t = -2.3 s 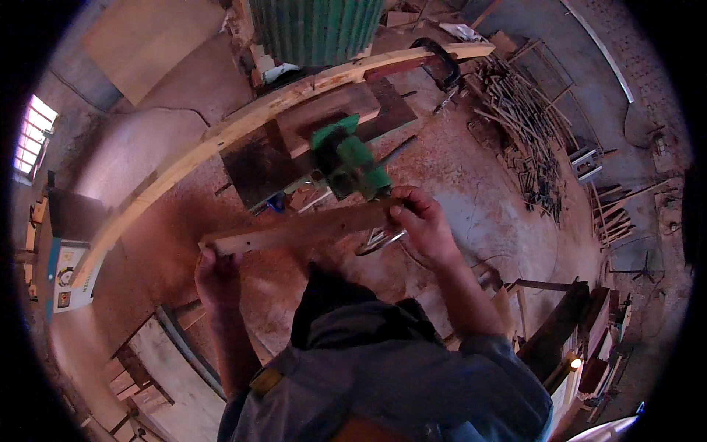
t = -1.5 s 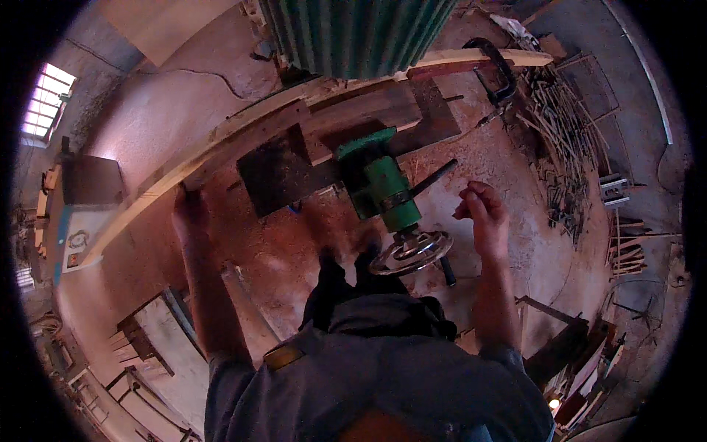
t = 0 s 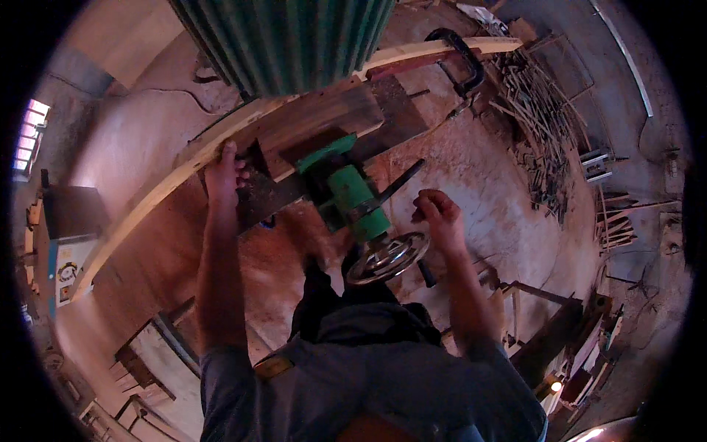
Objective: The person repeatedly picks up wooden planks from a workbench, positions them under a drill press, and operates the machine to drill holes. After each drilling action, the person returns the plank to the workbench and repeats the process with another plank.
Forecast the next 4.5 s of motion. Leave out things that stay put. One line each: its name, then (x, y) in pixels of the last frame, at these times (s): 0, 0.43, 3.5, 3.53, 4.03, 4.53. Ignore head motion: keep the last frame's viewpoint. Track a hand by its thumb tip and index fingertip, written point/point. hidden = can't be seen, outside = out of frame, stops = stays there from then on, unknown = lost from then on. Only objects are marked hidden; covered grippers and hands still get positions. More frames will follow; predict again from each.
wooden plank with holes: (278, 114) (292, 108) (277, 115) stops

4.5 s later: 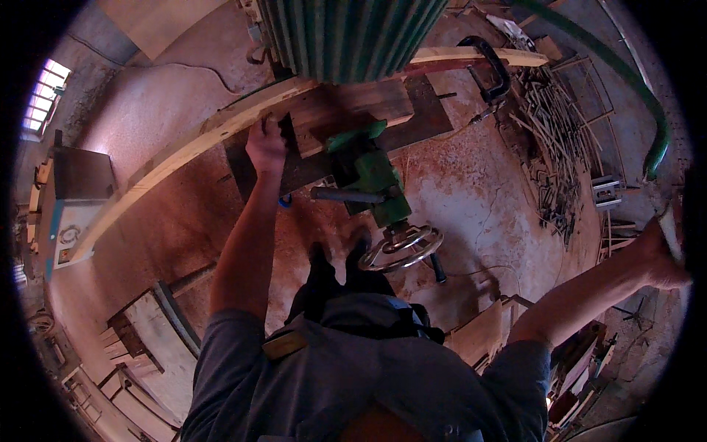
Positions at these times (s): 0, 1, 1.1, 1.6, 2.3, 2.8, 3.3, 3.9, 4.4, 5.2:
wooden plank with holes: (309, 96) (291, 108) (283, 108) (290, 108) (311, 96) (313, 95) (217, 146) (184, 324) (210, 380) (236, 440)
black clamp lever: (339, 196) (339, 196) (339, 196) (339, 196) (339, 196) (422, 182) (430, 174) hidden hidden hidden
green drill press feed lever with white handle: (634, 82) (570, 134) (565, 134) (545, 141) hidden hidden hidden hidden hidden hidden
left hand: (272, 118)/(272, 120) (266, 124)/(264, 124) (265, 125)/(264, 124) (271, 121)/(264, 117) (274, 112)/(278, 122) (275, 111)/(277, 117) (164, 178)/(170, 173) (151, 333)/(147, 306) (237, 350)/(234, 344) (249, 427)/(249, 430)

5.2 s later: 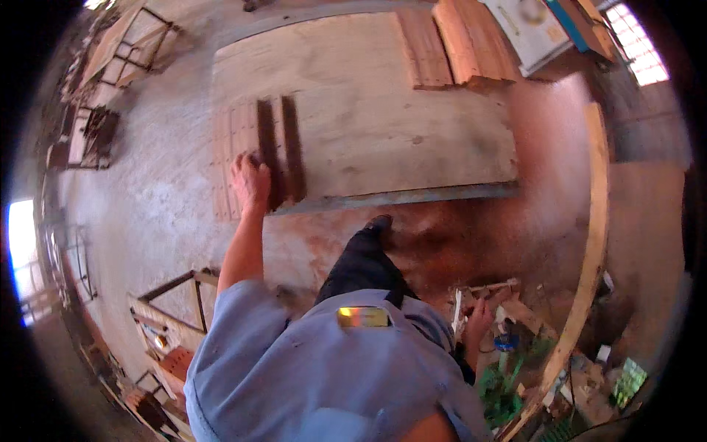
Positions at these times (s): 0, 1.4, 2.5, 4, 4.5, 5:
wooden plank with holes: (409, 51) (407, 69) (531, 372) (541, 376) (539, 384) (540, 385)
left hand: (259, 167)/(249, 160) (405, 106)/(410, 109) (537, 294)/(537, 298) (549, 350)/(545, 342) (545, 357)/(543, 350) (542, 361)/(541, 352)
right hand: (479, 300)/(471, 303) (469, 298)/(472, 296) (512, 392)/(514, 385) outside/(458, 440) (472, 435)/(471, 430) (516, 410)/(513, 409)

